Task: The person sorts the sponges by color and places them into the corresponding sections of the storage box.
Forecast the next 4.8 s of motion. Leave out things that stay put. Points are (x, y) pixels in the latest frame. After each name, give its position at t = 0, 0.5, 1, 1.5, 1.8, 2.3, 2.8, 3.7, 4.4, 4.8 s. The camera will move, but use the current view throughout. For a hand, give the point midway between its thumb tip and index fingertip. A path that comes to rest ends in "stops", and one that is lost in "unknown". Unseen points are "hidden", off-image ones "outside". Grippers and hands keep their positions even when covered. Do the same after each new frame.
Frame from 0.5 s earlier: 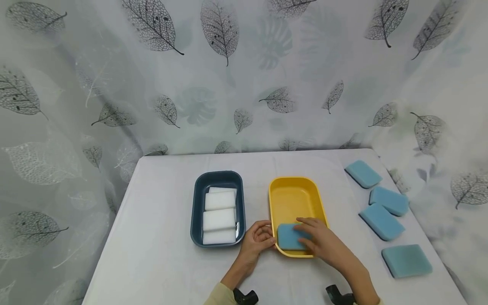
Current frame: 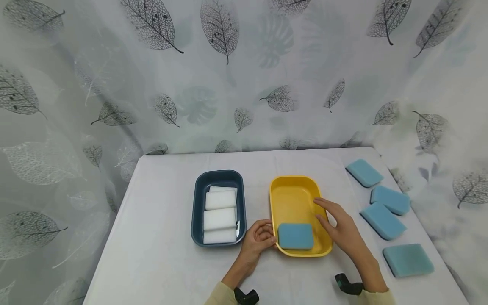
blue sponge: (364, 173) (364, 173) (362, 172) (362, 172) (364, 173) (365, 172) (351, 169) (313, 180) (297, 196) (292, 206)
right hand: (318, 210) (343, 189) (366, 171) (369, 172) (370, 177) (371, 176) (358, 174) (322, 188) (306, 204) (300, 211)

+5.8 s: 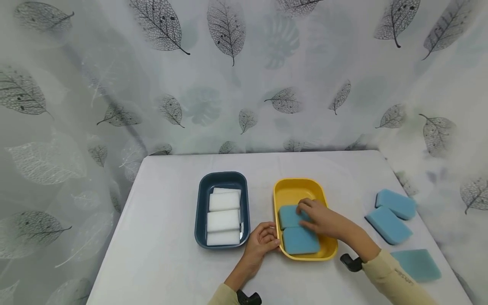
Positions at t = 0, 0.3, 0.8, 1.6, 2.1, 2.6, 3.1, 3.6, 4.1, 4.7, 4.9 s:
blue sponge: (396, 204) (396, 204) (396, 204) (396, 204) (396, 204) (399, 207) (400, 208) (398, 206) (397, 207) (391, 196) (385, 193)
right hand: (301, 220) (301, 222) (299, 221) (321, 208) (384, 203) (398, 211) (406, 214) (402, 211) (403, 209) (399, 199) (392, 197)

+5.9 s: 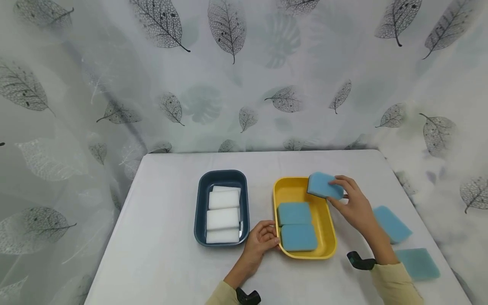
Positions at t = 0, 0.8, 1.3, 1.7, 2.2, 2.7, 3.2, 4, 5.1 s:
blue sponge: (326, 186) (301, 191) (295, 190) (293, 191) stops
blue sponge: (392, 225) (392, 225) (392, 225) (392, 225) (392, 225) (392, 225) (392, 225) (392, 225) (366, 212)
right hand: (332, 192) (306, 196) (303, 194) (301, 196) (301, 196) (306, 206) (306, 209) (360, 204) (362, 209)

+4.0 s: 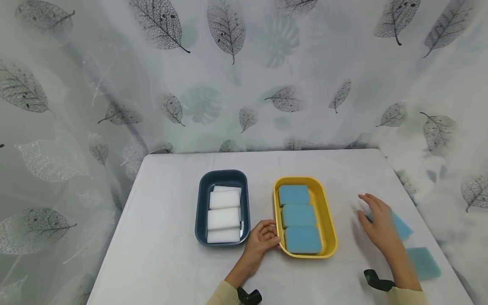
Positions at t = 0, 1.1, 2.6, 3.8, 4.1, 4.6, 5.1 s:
blue sponge: (396, 226) (364, 210) (297, 197) stops
right hand: (361, 204) (363, 208) (298, 199) (346, 212) (369, 220) (414, 238) (415, 254)

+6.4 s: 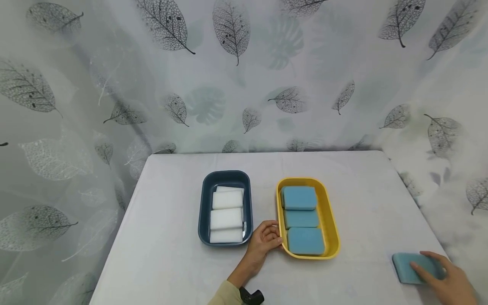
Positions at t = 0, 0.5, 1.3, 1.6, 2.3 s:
teal-blue sponge: (418, 269) (404, 259) (354, 227) (336, 224) (305, 227)
left hand: (283, 231) (283, 231) (284, 232) (284, 231) (284, 241)
right hand: (424, 261) (415, 247) (368, 218) (349, 216) (317, 219)

